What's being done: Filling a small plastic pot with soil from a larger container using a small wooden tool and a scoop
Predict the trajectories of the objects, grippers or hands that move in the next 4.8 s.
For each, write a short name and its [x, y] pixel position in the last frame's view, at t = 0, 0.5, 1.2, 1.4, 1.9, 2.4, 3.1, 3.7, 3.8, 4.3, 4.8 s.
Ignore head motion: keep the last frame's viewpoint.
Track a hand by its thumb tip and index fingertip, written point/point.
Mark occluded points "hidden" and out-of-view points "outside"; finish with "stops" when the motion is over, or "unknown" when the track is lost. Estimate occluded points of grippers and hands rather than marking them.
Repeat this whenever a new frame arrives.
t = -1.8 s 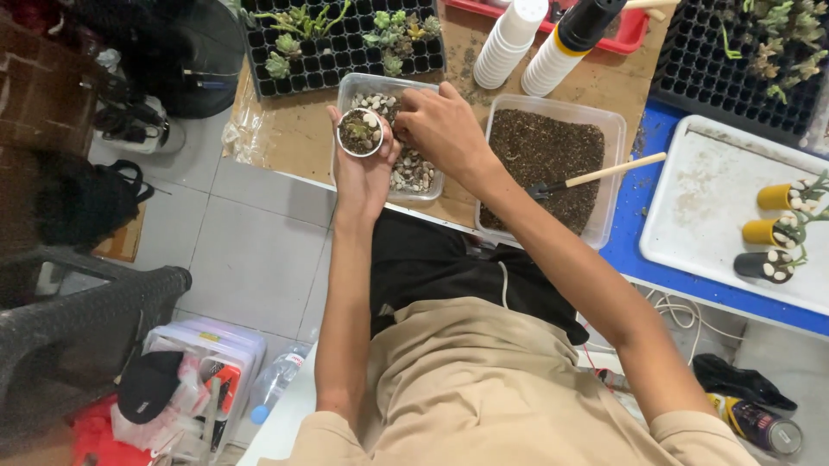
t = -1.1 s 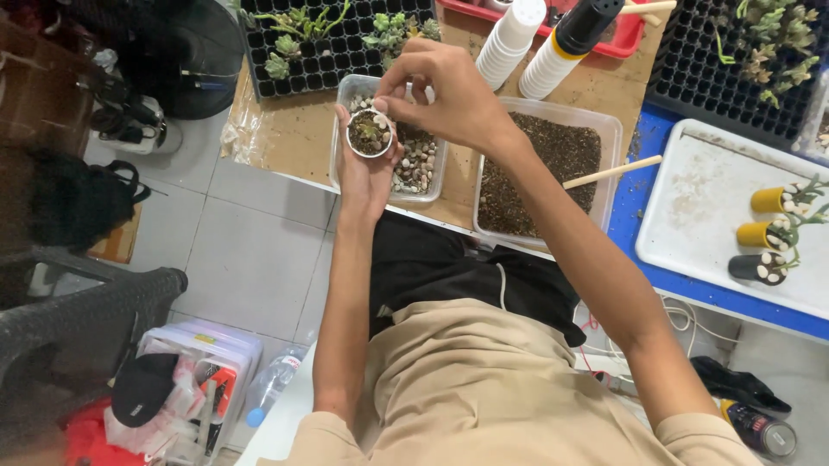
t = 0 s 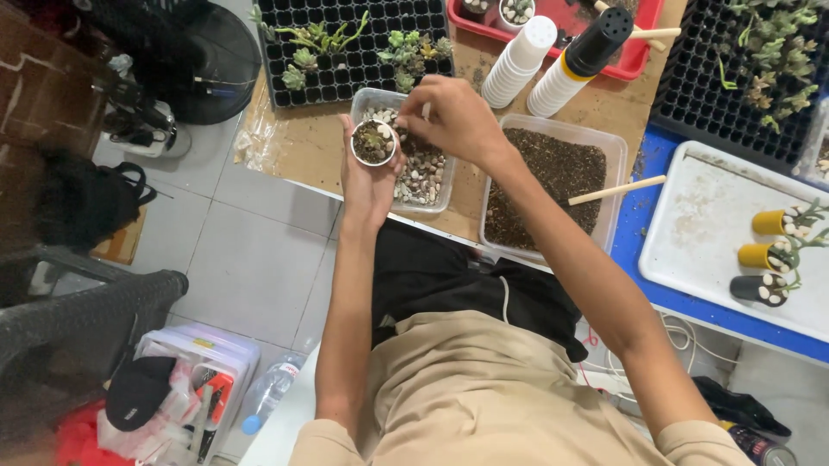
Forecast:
left hand: [345, 124]/[374, 118] [348, 121]/[382, 118] [342, 127]/[379, 131] [333, 123]/[377, 136] [345, 124]/[377, 123] [353, 124]/[382, 117] [354, 126]/[375, 112] [339, 126]/[377, 137] [339, 125]/[377, 137] [340, 120]/[371, 124] [336, 119]/[372, 124]
right hand: [405, 122]/[408, 119] [383, 129]/[386, 120] [415, 140]/[414, 134] [403, 166]/[413, 158] [405, 116]/[409, 113] [378, 129]/[375, 120] [364, 98]/[387, 99] [413, 182]/[419, 171] [415, 177]/[419, 174] [383, 139]/[378, 132] [377, 140]/[369, 138]

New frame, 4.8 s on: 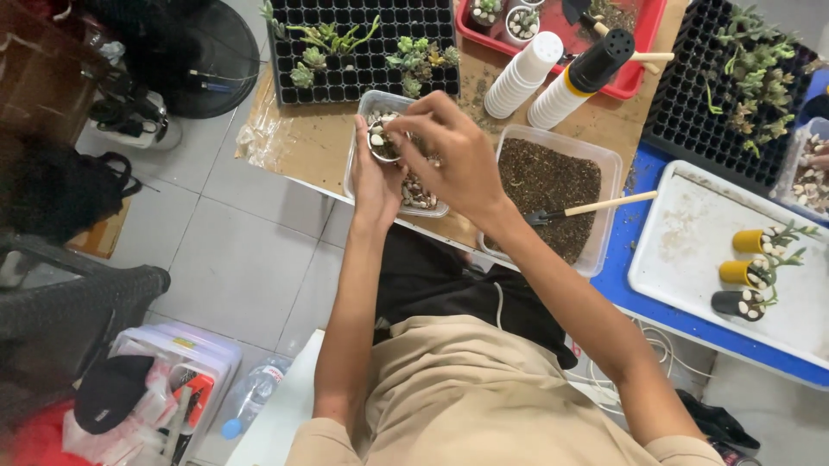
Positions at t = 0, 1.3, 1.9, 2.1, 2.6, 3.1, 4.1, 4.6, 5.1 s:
small white pot with succulent: [385, 141] [389, 139] [391, 139] [388, 139] [389, 141] [390, 140] [433, 128] [516, 59] [572, 13]
left hand: [353, 110]/[387, 119] [358, 116]/[394, 120] [354, 114]/[393, 128] [355, 114]/[391, 129] [354, 115]/[391, 131] [362, 114]/[389, 117] [403, 101]/[434, 108] [409, 96]/[463, 110] [386, 122]/[410, 151]
right hand: [398, 134]/[390, 131] [396, 157]/[397, 150] [432, 186]/[434, 177] [424, 187]/[426, 177] [420, 186]/[422, 183] [402, 156]/[407, 145] [442, 161]/[431, 80] unknown

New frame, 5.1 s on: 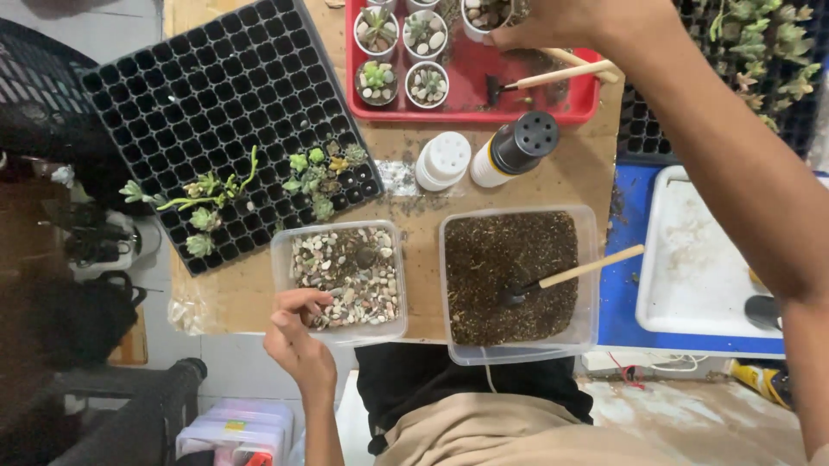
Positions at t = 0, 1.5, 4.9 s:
left hand: [277, 310]/[328, 301] [289, 288]/[336, 284] unknown
right hand: [494, 41]/[515, 24] [544, 98]/[528, 83] unknown

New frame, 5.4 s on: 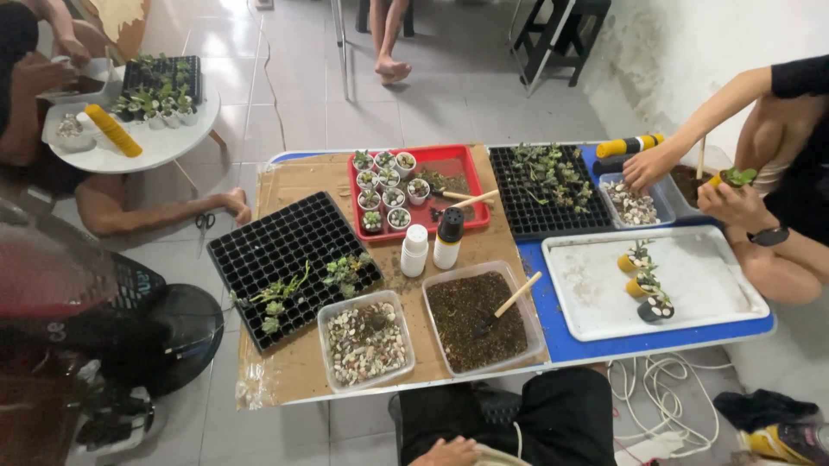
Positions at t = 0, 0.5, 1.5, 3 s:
left hand: [471, 464]/[477, 453] [477, 456]/[486, 446] [464, 430]/[486, 424] [487, 362]/[479, 349]

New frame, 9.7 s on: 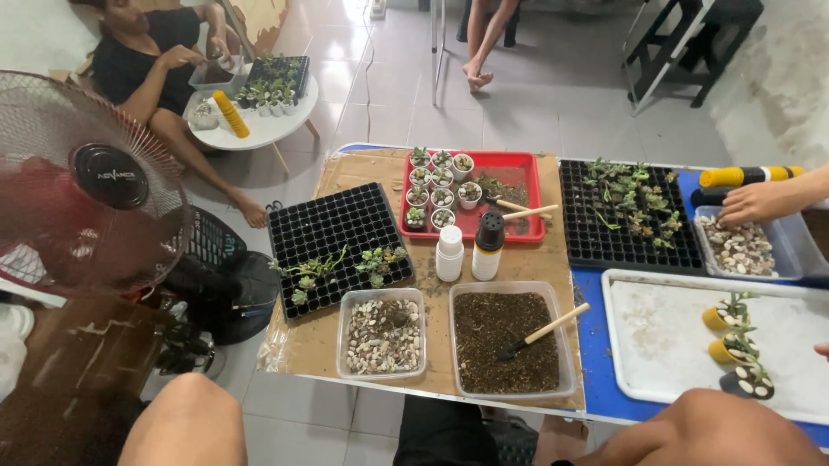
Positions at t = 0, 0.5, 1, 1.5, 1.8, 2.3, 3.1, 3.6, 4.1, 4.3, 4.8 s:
empty white plastic pot: [451, 239] [451, 239] [451, 239] [451, 239] [451, 239] [451, 239] [444, 247] [442, 236] [448, 261] [463, 279] [480, 290]
right hand: outside outside [536, 324]/[531, 308] [536, 337]/[537, 328] [529, 331]/[532, 326] [467, 252]/[466, 228] [451, 258]/[445, 232] [459, 246]/[440, 220] [472, 275]/[455, 247] [489, 286]/[470, 260] [496, 301]/[482, 275]

